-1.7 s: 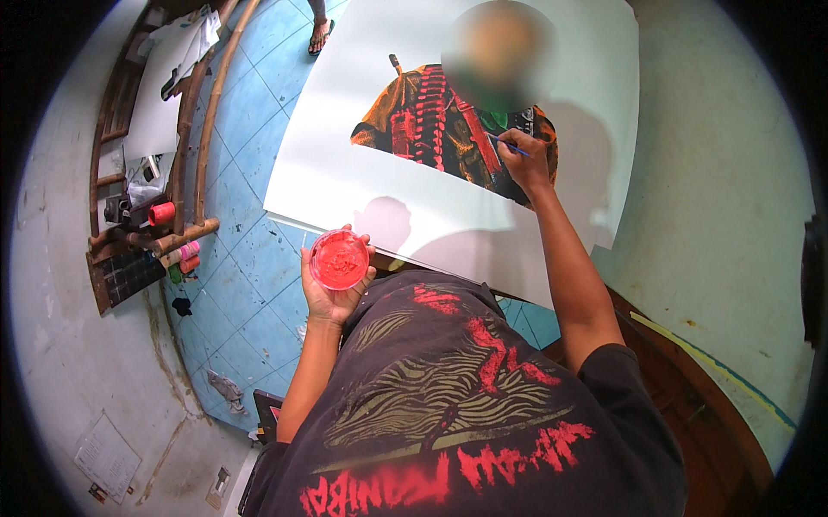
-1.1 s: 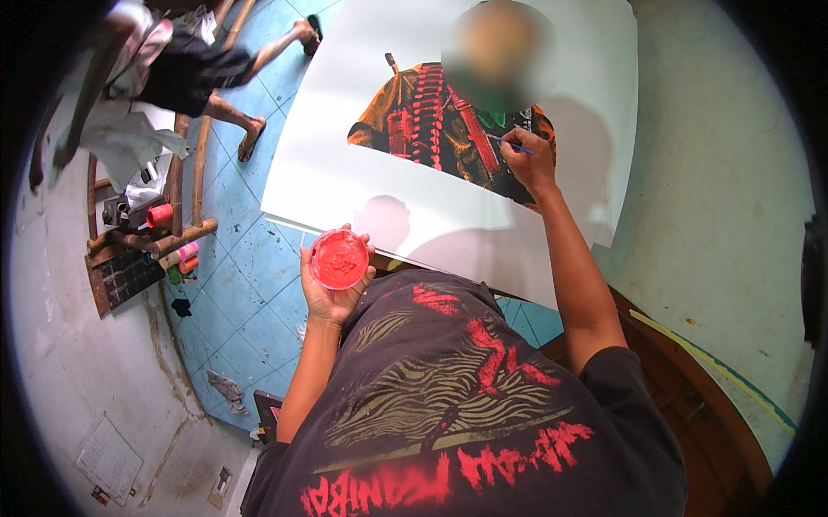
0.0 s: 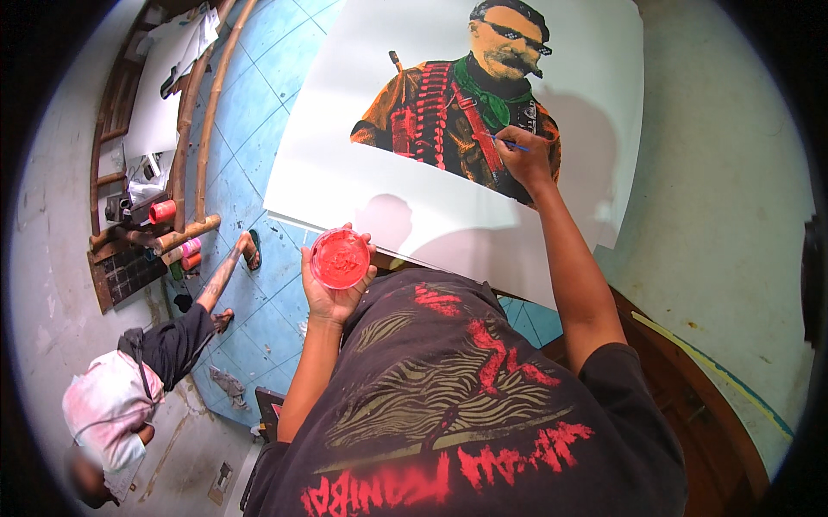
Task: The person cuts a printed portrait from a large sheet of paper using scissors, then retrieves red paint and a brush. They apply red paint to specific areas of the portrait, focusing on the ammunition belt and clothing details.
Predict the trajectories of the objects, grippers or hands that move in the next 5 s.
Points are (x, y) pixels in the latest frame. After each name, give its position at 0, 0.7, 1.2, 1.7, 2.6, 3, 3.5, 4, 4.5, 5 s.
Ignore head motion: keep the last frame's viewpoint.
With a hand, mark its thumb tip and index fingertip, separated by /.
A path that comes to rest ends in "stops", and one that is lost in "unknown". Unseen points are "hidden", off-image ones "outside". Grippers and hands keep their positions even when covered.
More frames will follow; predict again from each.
thin blue paintbrush: (511, 145) (506, 150) (501, 148) (511, 147) (499, 137) (500, 134) (502, 122) (503, 127) (504, 131) (515, 141)
right hand: (500, 142)/(500, 139) (498, 148)/(497, 145) (492, 147)/(492, 144) (501, 145)/(500, 141) (490, 134)/(490, 133) (490, 131)/(490, 129) (494, 121)/(494, 117) (496, 126)/(496, 123) (498, 130)/(499, 129) (506, 139)/(508, 138)

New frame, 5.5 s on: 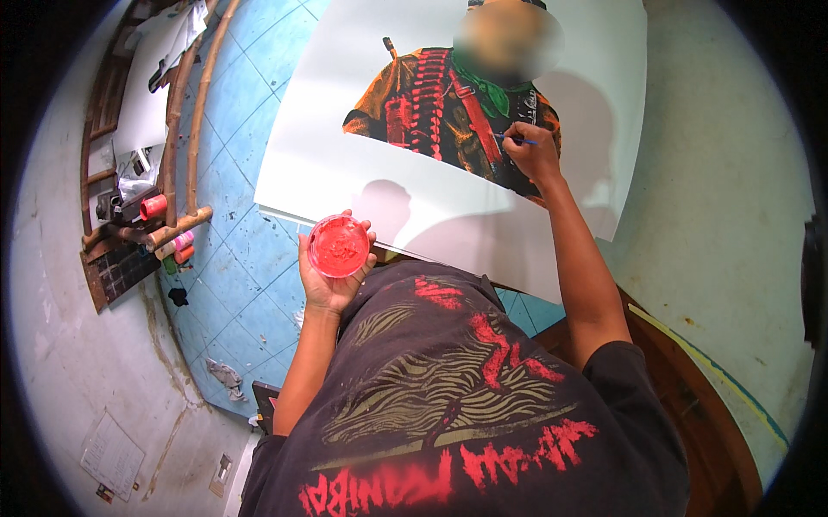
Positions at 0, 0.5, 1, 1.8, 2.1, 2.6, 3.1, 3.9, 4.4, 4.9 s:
cup of red paint: (339, 246) (341, 248) (339, 250) (340, 255) (341, 259) (342, 264) (343, 273) (345, 288) stops
thin blue paintbrush: (516, 138) (520, 153) (519, 156) (518, 159) (520, 164) (518, 167) (516, 175) (517, 138) (502, 136) (503, 138)
left hand: (298, 233)/(347, 212) (300, 234)/(349, 215) (298, 238)/(347, 217) (300, 242)/(349, 220) (301, 246)/(348, 225) (302, 252)/(349, 229) unknown
right hand: (509, 139)/(509, 138) (514, 152)/(515, 151) (512, 154)/(513, 152) (511, 160)/(511, 159) (511, 164)/(511, 162) (510, 168)/(510, 166) (510, 172)/(511, 171) (507, 136)/(507, 135) (490, 133)/(489, 128) (495, 137)/(492, 130)

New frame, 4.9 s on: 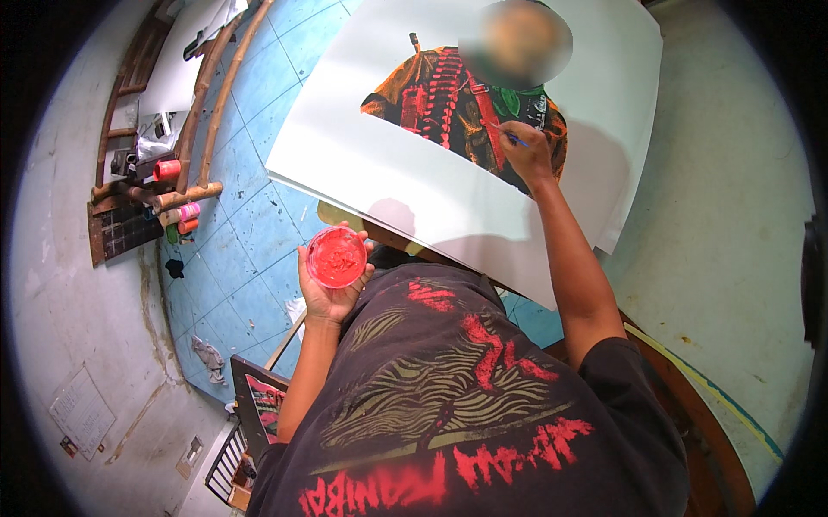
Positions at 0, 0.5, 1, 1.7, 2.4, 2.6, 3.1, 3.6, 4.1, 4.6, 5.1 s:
cup of red paint: (338, 256) (338, 256) (340, 257) (340, 256) (339, 256) (341, 255) (344, 254) (343, 256) (345, 257) (354, 254) (357, 231)
thin blue paintbrush: (511, 136) (515, 137) (509, 137) (522, 143) (524, 143) (526, 150) (531, 165) (535, 171) (521, 179) (534, 183) (584, 218)
right hand: (503, 134)/(501, 127) (508, 135)/(507, 131) (500, 136)/(500, 131) (515, 141)/(514, 139) (516, 142)/(516, 139) (519, 147)/(518, 146) (524, 162)/(523, 162) (526, 169)/(526, 170) (519, 177)/(520, 174) (528, 178)/(529, 180) (587, 212)/(581, 212)

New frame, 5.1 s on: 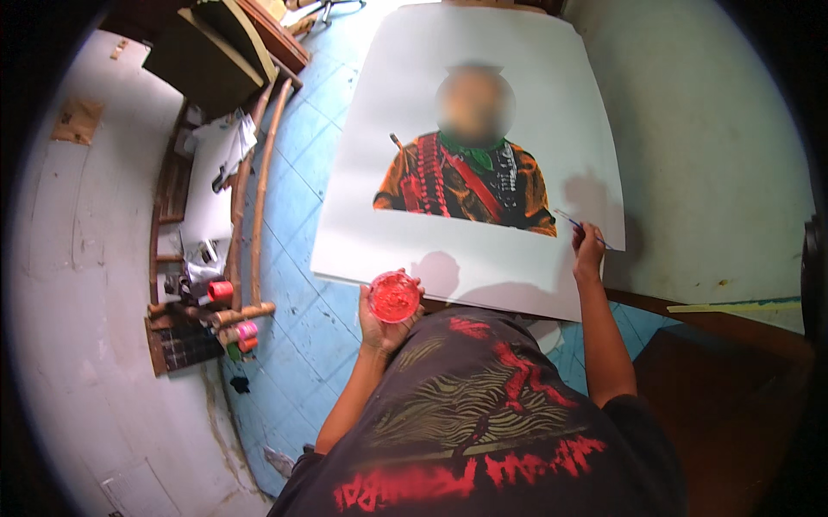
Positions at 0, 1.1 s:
cup of red paint: (393, 297) (312, 294)
thin blue paintbrush: (582, 227) (506, 177)
left hand: (359, 284)/(399, 271) (290, 279)/(322, 268)
right hand: (582, 221)/(578, 223) (497, 172)/(499, 176)

